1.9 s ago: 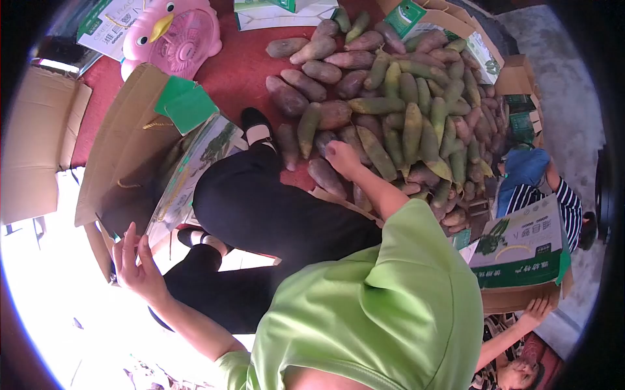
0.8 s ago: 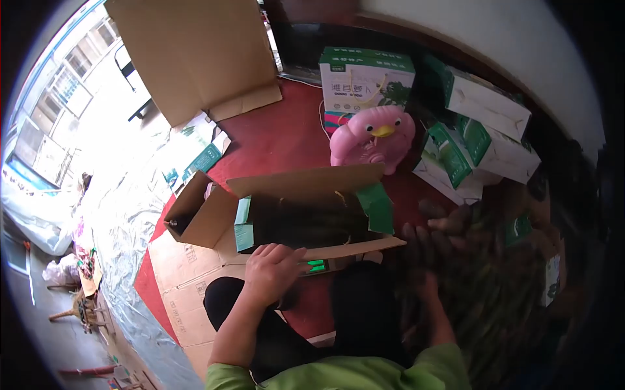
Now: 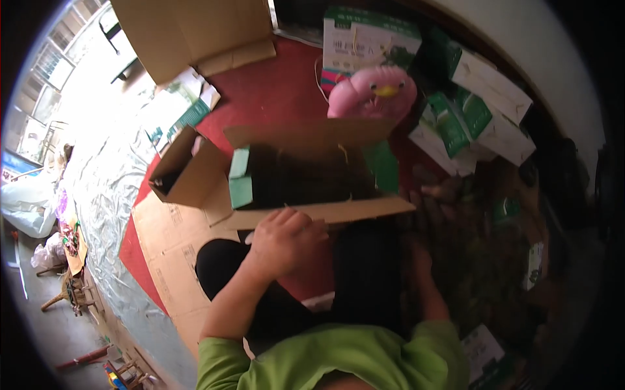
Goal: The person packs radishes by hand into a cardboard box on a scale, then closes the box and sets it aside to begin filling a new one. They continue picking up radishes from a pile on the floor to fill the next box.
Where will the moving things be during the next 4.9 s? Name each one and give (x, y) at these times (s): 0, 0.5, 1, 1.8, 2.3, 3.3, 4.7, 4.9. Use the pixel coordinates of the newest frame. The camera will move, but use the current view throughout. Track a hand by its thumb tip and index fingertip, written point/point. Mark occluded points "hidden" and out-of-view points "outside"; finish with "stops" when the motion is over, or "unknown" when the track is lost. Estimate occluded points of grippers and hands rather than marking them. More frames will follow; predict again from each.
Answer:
green and white cardboard radish box: (493, 379) (493, 379) (493, 379) (493, 379) (493, 379) (493, 379) (532, 227) (544, 239)
green radish: hidden (461, 168) (330, 172) (330, 177) stops
left hand: (319, 236)/(322, 224) (322, 237)/(321, 226) (325, 236)/(326, 222) (306, 210)/(313, 202) (306, 204)/(312, 196) (303, 208)/(310, 200) (307, 197)/(312, 189) (316, 199)/(321, 190)
right hand: (409, 252)/(411, 245) (475, 188)/(488, 172) (355, 165)/(358, 150) (382, 285)/(382, 284) (375, 251)/(389, 245) (424, 257)/(425, 256) (513, 246)/(519, 244) (527, 265)/(531, 263)

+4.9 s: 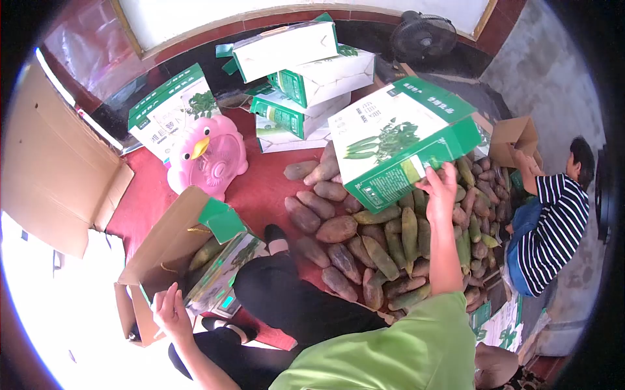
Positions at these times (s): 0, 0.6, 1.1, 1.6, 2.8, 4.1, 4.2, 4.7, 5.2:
green and white cardboard radish box: (402, 141) (334, 5) (264, 56) stops
green radish: (410, 237) (410, 237) hidden hidden (410, 232) (197, 218) (193, 231) (207, 252) (207, 252)
left hand: (177, 293)/(174, 286) (175, 291)/(172, 284) (173, 288)/(172, 279) (175, 289)/(174, 279) (171, 300)/(166, 293) (189, 313)/(181, 308) (188, 313)/(180, 307) (175, 311)/(168, 303) (164, 306)/(161, 299)
right hand: (430, 168)/(435, 159) (399, 4)/outside (338, 79)/(345, 71) (333, 156)/(333, 150) (398, 229)/(411, 214) (168, 259)/(149, 223) (175, 267)/(152, 245) (245, 210)/(240, 192) (363, 250)/(367, 239)

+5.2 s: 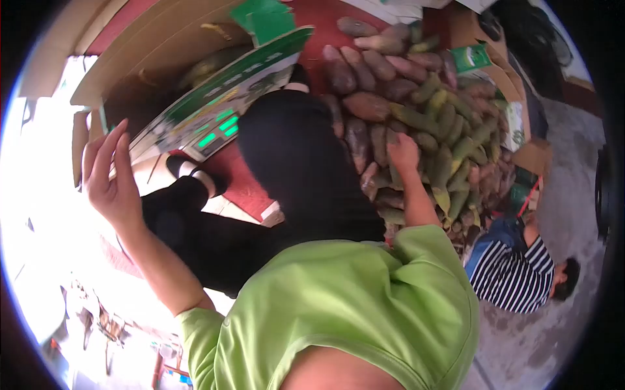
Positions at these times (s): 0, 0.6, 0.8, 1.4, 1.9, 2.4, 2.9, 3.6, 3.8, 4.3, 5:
green and white cardboard radish box: (195, 83) (195, 83) (195, 83) (195, 83) (195, 83) (195, 83) (195, 83) (174, 78) (173, 79) (138, 117) (145, 309)
green radish: (395, 161) (396, 158) (396, 155) (397, 153) (397, 145) (422, 5) (209, 77) (209, 77) (209, 77) (209, 77) hidden
left hand: (122, 137)/(121, 123) (115, 128)/(111, 121) (115, 129)/(112, 123) (115, 133)/(111, 125) (111, 134)/(107, 126) (104, 138)/(98, 129) (92, 144)/(83, 134) (80, 139)/(96, 136) (97, 137)/(116, 136) (94, 174)/(109, 166) (156, 331)/(161, 319)
right hand: (390, 144)/(399, 136) (388, 151)/(404, 139) (387, 151)/(403, 139) (389, 148)/(401, 136) (385, 145)/(399, 126) outside outside (288, 10)/(283, 13) (288, 8)/(280, 14) outside/(223, 10) (128, 260)/(136, 234)

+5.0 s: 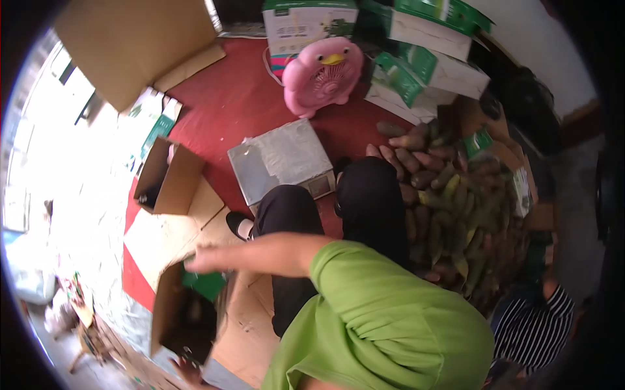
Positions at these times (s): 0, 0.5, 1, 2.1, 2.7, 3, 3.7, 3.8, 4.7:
green and white cardboard radish box: (190, 312) (257, 326) (257, 326) hidden hidden hidden hidden hidden hidden
green and white cardboard radish box: (437, 15) (437, 15) (437, 15) (437, 17) (447, 12) (462, 8) (284, 83) (270, 97) (283, 136)
left hand: (167, 355)/(177, 347) (155, 324)/(162, 314) (191, 216)/(201, 204) (330, 173)/(322, 165) (326, 169)/(318, 161) (311, 157)/(303, 149) (205, 146)/(197, 135) (200, 147)/(188, 134) (265, 153)/(270, 146)
right hand: (190, 266)/(201, 252) (187, 233)/(186, 233) (381, 85)/(377, 85) (455, 8)/(455, 10) (474, 1)/(475, 6) (509, 11)/(514, 19) (364, 70)/(356, 59) (346, 84)/(340, 74) (354, 126)/(350, 115)

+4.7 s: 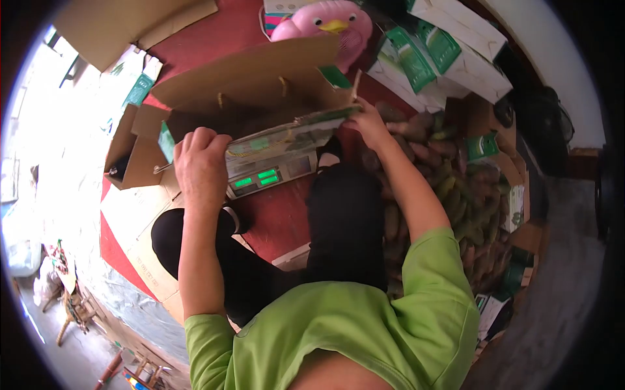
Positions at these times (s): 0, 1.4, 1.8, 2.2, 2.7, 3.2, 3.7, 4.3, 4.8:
green and white cardboard radish box: (259, 112) (273, 124) (268, 127) (254, 118) (247, 124) (249, 133) (271, 130) (278, 125) (275, 125)
long green radish: hidden (440, 249) (440, 249) (440, 249) (453, 88) (275, 112) hidden hidden hidden
left hand: (220, 148)/(227, 139) (224, 156)/(226, 146) (228, 160)/(233, 151) (228, 171)/(235, 159) (225, 163)/(231, 154) (224, 154)/(230, 148) stops
right hand: (346, 111)/(343, 96) (390, 253)/(386, 243) (388, 250)/(385, 240) (406, 234)/(417, 218) (500, 123)/(518, 96) (278, 100)/(276, 76) (403, 169)/(402, 162) (414, 216)/(418, 208) (399, 210)/(407, 213)

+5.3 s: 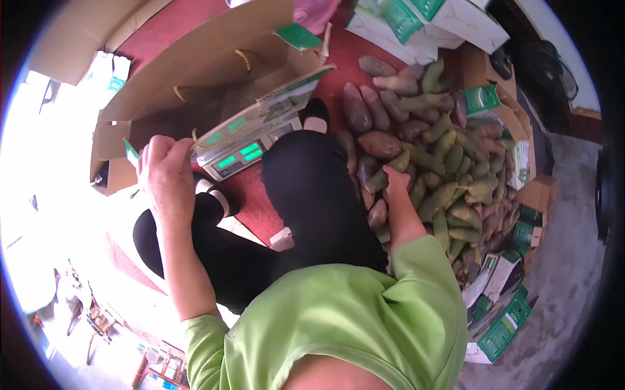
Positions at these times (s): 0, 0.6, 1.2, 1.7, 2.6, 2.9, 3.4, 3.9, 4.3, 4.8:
green and white cardboard radish box: (225, 97) (204, 95) (213, 96) (243, 95) (247, 93) (242, 85) (218, 91) (207, 99) (225, 90) (244, 91)
green radish: (389, 171) (373, 31) (232, 105) hidden hidden hidden hidden hidden hidden hidden
plump green radish: (482, 189) (482, 189) (482, 189) (482, 189) (482, 189) (485, 195) (440, 145) (215, 44) hidden hidden
left hand: (185, 155)/(189, 143) (186, 162)/(190, 150) (185, 153)/(190, 142) (183, 143)/(185, 133) (182, 142)/(183, 130) (182, 143)/(185, 131) (184, 146)/(187, 136) (182, 149)/(188, 139) (183, 145)/(187, 135) (184, 141)/(185, 132)
right hand: (385, 167)/(400, 173) (386, 82)/(407, 33) (226, 69)/(208, 45) (387, 176)/(390, 172) (470, 186)/(469, 187) (478, 198)/(475, 201) (487, 159)/(485, 164) (229, 10)/(239, 12) (195, 78)/(191, 77) (433, 168)/(433, 164)

